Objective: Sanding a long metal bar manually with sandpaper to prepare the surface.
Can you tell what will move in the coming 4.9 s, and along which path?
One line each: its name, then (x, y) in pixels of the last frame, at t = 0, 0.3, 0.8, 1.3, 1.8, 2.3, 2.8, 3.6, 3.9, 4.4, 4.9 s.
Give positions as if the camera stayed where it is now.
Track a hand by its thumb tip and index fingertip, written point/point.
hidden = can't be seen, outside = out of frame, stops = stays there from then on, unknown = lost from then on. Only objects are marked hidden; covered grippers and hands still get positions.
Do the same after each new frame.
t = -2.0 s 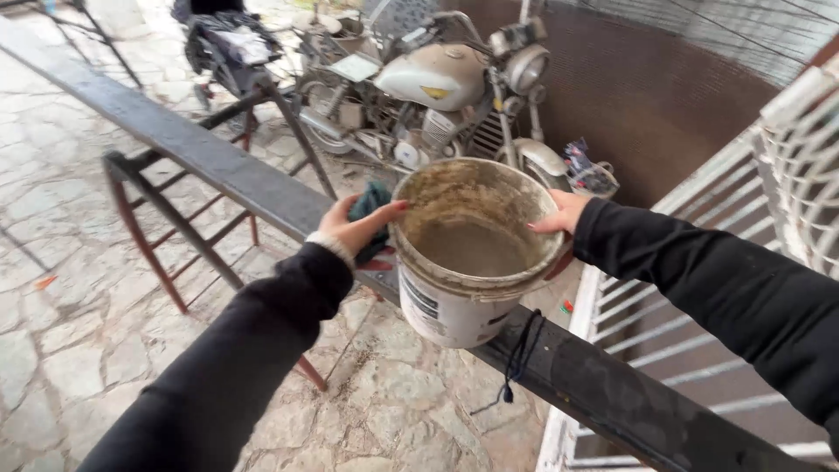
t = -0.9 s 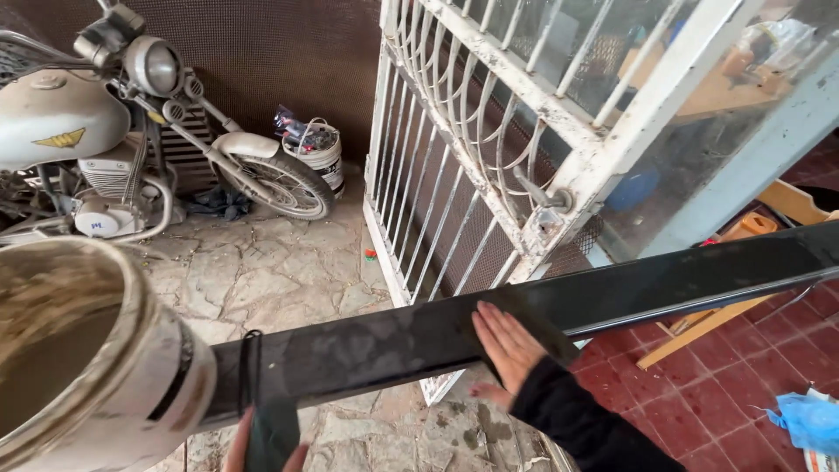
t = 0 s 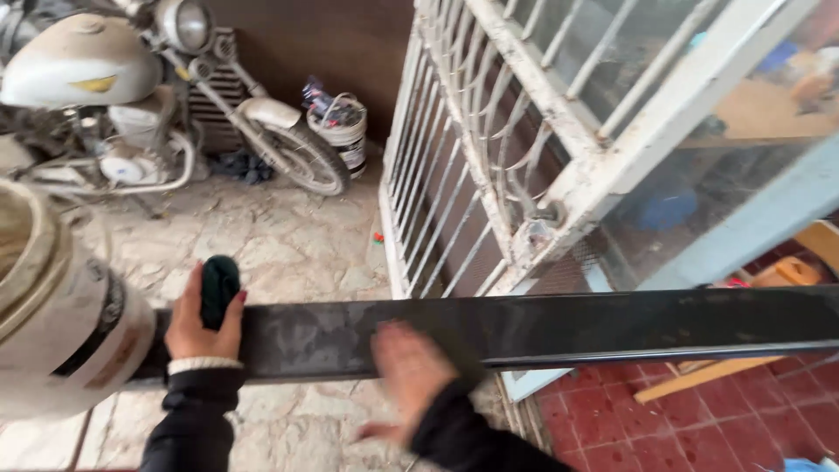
dark green cloth: (219, 288) (216, 290) (212, 289) (187, 294) (187, 299) (192, 300) stops
dark sandpaper sheet: (433, 344) (512, 324) (405, 339) (367, 332) (420, 326) (424, 328) stops
left hand: (240, 296)/(199, 264) (239, 293)/(197, 263) (231, 293)/(191, 263) (205, 299)/(166, 272) (205, 302)/(168, 275) (211, 303)/(173, 277) stops
right hand: (367, 425)/(395, 334) (458, 372)/(472, 297) (338, 412)/(372, 314) (315, 388)/(345, 305) (367, 364)/(405, 294) stops

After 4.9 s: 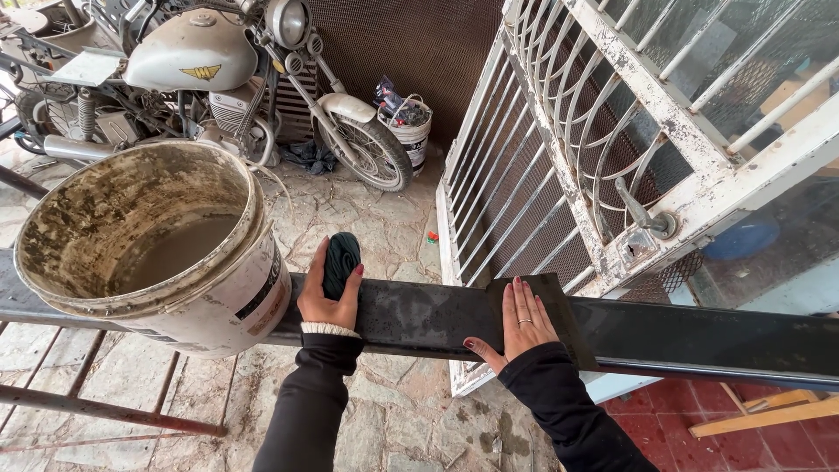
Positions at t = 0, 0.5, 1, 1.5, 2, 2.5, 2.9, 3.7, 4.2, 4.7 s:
dark green cloth: (341, 265) (317, 273) (335, 267) (336, 268) (335, 267) (339, 268) (340, 269) (344, 269) (335, 299) (350, 303)
dark sandpaper sheet: (539, 320) (528, 318) (544, 318) (546, 317) (542, 317) (540, 318) (541, 319) (543, 323) (654, 350) (706, 375)
left hand: (358, 268)/(326, 240) (349, 278)/(316, 251) (367, 267)/(332, 242) (367, 268)/(332, 240) (365, 268)/(329, 241) (366, 270)/(331, 242) (366, 271)/(332, 243) (368, 274)/(337, 242) (369, 318)/(347, 268) (380, 320)/(365, 288)
right hand: (468, 345)/(510, 286) (457, 349)/(502, 289) (464, 346)/(514, 285) (465, 345)/(514, 284) (463, 344)/(511, 285) (460, 345)/(514, 286) (460, 345)/(515, 286) (469, 352)/(511, 293) (569, 338)/(627, 304) (608, 343)/(667, 320)

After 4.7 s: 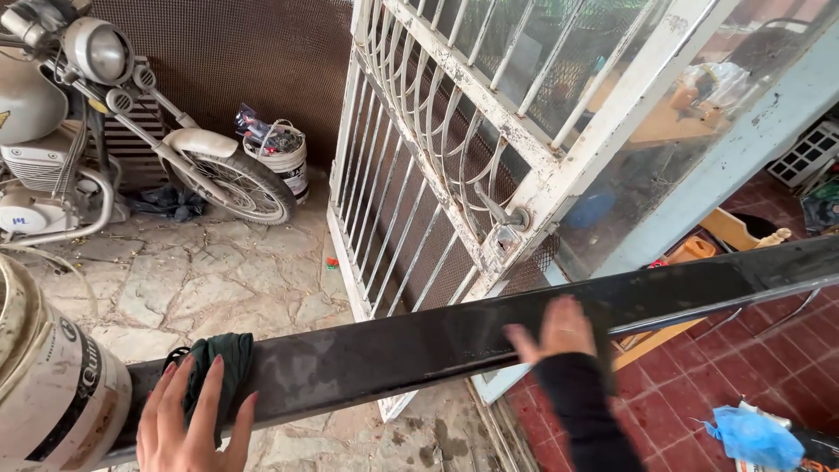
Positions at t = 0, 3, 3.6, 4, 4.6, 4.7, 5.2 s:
dark sandpaper sheet: (577, 341) (447, 346) (400, 384) (508, 326) (456, 342) (447, 364) (502, 370)
right hand: (497, 336)/(539, 301) (410, 414)/(429, 327) (341, 454)/(367, 354) (449, 330)/(477, 306) (428, 396)/(452, 330) (389, 424)/(416, 337) (441, 402)/(478, 329)

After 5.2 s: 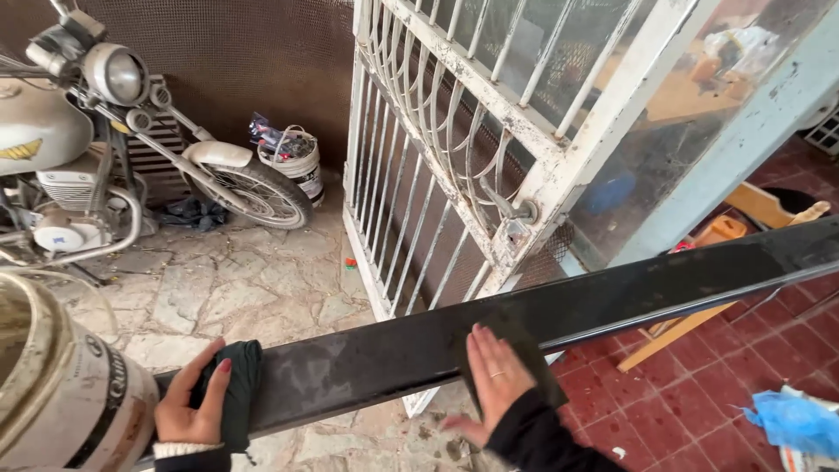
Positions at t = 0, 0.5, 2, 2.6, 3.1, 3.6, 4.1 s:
dark green cloth: (232, 389) (231, 389) (229, 384) (233, 379) (230, 383) (228, 370) (217, 376)
dark sandpaper sheet: (511, 367) (464, 377) (405, 380) (566, 305) (651, 302) (658, 299) (668, 288)
left hand: (224, 360)/(220, 344) (223, 361)/(217, 342) (217, 364)/(215, 344) (224, 355)/(218, 339) (223, 359)/(216, 345) (257, 367)/(234, 338) (239, 372)/(210, 344)
right hand: (451, 401)/(485, 327) (415, 439)/(447, 347) (358, 430)/(382, 351) (503, 309)/(525, 292) (568, 289)/(616, 275) (576, 287)/(613, 286) (586, 274)/(623, 267)

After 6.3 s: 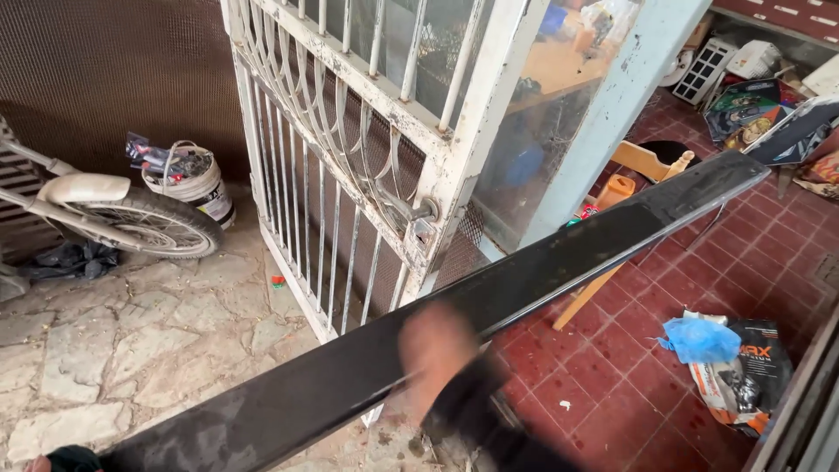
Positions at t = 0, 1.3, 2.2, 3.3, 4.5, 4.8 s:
dark green cloth: (73, 460) outside outside outside outside outside
dark sandpaper sheet: (448, 347) (523, 319) (504, 349) (391, 393) (449, 369) (437, 384)
left hand: (97, 447)/(35, 432) outside/(27, 459) outside outside outside outside
right hand: (456, 331)/(470, 308) (467, 353)/(497, 292) (448, 418)/(467, 323) outside/(338, 389) (398, 432)/(415, 341) (387, 464)/(400, 362)

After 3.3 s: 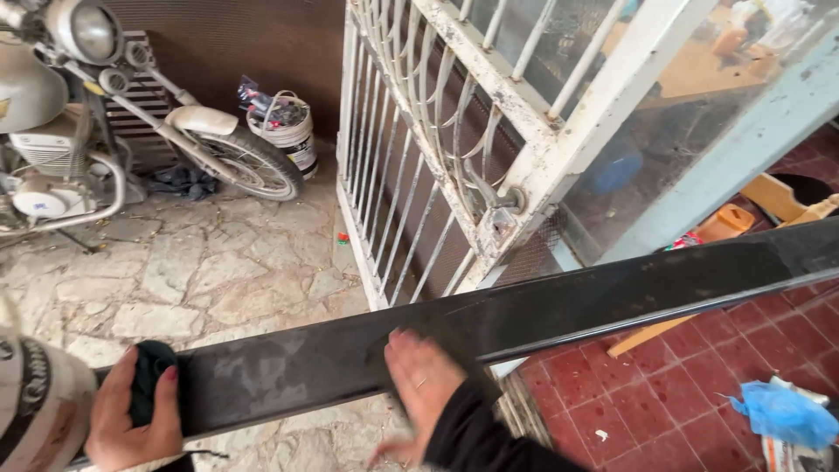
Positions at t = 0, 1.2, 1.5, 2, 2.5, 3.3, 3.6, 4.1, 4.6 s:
dark sandpaper sheet: (439, 367) (502, 360) (487, 371) (467, 389) (408, 348) (323, 390) (394, 335) stops
right hand: (375, 458)/(391, 348) (437, 405)/(473, 324) (421, 432)/(453, 339) (422, 458)/(437, 363) (364, 420)/(359, 329) outside/(274, 370) (337, 393)/(356, 307) stops

